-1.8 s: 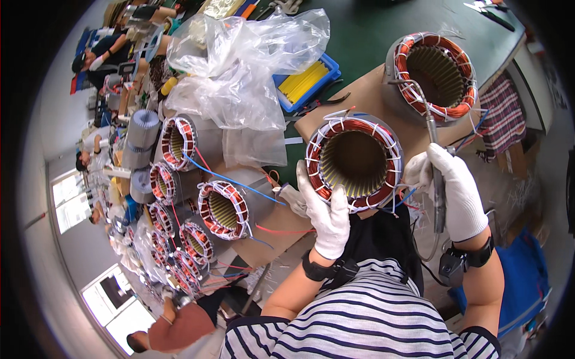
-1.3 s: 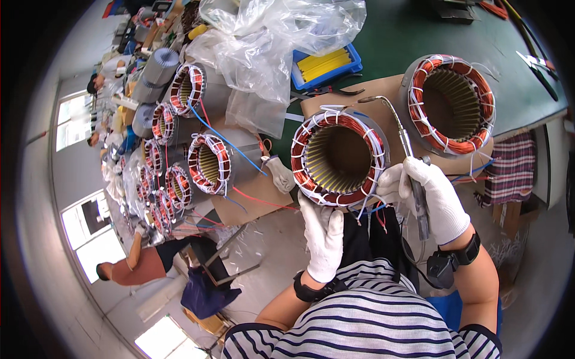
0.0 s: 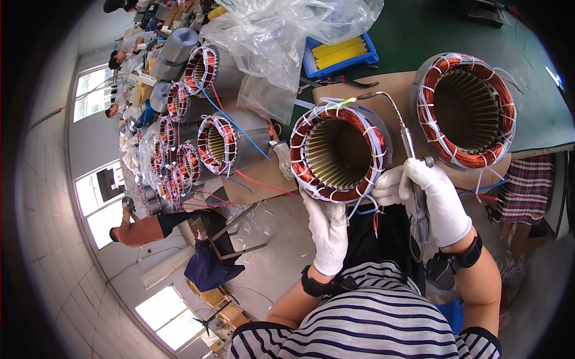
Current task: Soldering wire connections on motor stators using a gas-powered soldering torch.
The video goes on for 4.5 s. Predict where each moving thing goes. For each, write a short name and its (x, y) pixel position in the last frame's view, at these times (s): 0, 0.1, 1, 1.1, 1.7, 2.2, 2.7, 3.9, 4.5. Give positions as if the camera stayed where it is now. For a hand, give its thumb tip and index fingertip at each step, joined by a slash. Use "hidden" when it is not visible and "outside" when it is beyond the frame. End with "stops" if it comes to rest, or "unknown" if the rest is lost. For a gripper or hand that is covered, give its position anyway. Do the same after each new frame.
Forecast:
gas soldering torch: (414, 171) (415, 172) (458, 303) (463, 301) (476, 269) (471, 252) (470, 250) (471, 247) (470, 245)
red lead wire: (485, 197) (485, 197) (485, 197) (485, 197) (457, 215) (455, 230) stops
left hand: (342, 202)/(300, 179) (339, 204)/(303, 180) (347, 249)/(355, 240) (374, 268)/(386, 257) (464, 194)/(464, 185) (454, 207)/(456, 204) (453, 206)/(457, 203) stops
right hand: (410, 159)/(408, 195) (411, 160)/(406, 196) (480, 298)/(463, 291) (484, 295)/(470, 291) (488, 257)/(470, 263) (477, 244)/(457, 254) (473, 245)/(454, 251) (471, 245)/(452, 249) (470, 243)/(454, 231)

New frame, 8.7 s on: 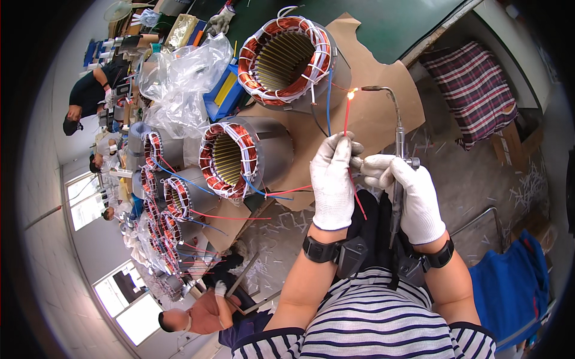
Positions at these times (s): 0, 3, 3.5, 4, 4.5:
gas soldering torch: (399, 164) (399, 163) (449, 163) (485, 167) (472, 148)
red lead wire: (346, 153) hidden (351, 146) (352, 134) (353, 135)
right hand: (394, 161)/(372, 161) (393, 159)/(370, 161) (460, 147)/(441, 163) (499, 150)/(480, 147) (483, 136)/(460, 130)

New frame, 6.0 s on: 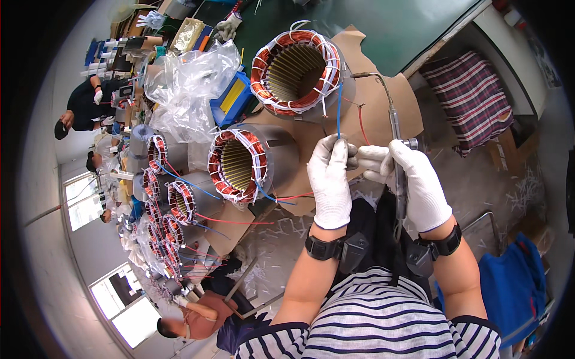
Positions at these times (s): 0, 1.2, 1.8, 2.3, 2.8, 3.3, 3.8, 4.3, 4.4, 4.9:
right hand: (399, 141)/(387, 171) (396, 139)/(389, 169) (399, 139)/(390, 169) (398, 140)/(389, 168) (401, 141)/(388, 165) (397, 138)/(380, 158) (395, 137)/(373, 150) stops

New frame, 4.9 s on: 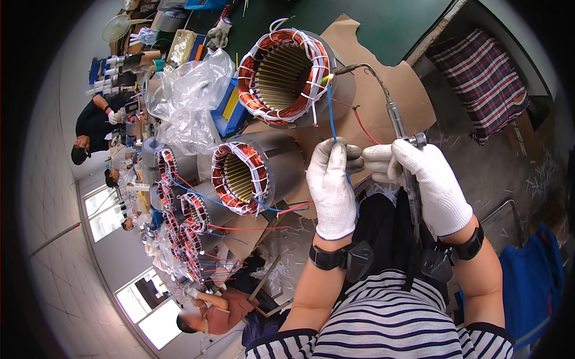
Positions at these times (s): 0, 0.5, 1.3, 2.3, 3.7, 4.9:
gas soldering torch: (401, 141) (401, 141) (400, 140) (398, 142) (470, 153) (533, 178)
blue lead wire: hidden hidden hidden (334, 141) (335, 146) (343, 115)
right hand: (398, 142)/(374, 154) (396, 143)/(373, 155) (395, 143)/(371, 155) (393, 144)/(371, 159) (479, 133)/(459, 159) (545, 153)/(531, 160)

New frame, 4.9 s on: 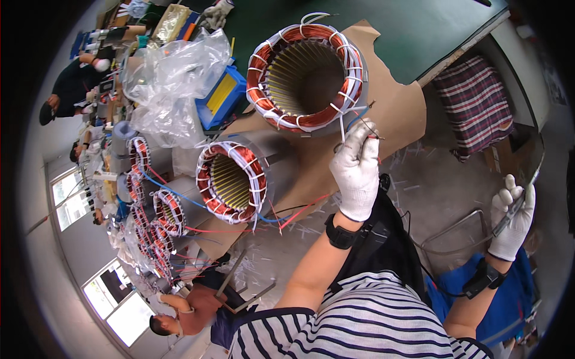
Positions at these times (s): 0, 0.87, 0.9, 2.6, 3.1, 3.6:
gas soldering torch: (516, 206) (526, 219) (526, 219) (379, 225) (381, 220) (381, 219)
blue lead wire: (352, 126) (360, 135) stops
black lead wire: (340, 148) (360, 156) (361, 157) (352, 167) (351, 166) hidden
left hand: (370, 137)/(367, 123) (392, 143)/(391, 128) (394, 145)/(392, 129) (349, 178)/(356, 168) (350, 178)/(357, 168) unknown
right hand: (530, 187)/(517, 192) (541, 201)/(529, 205) (541, 202)/(529, 206) (378, 221)/(355, 229) (375, 219)/(356, 203) (373, 219)/(356, 199)

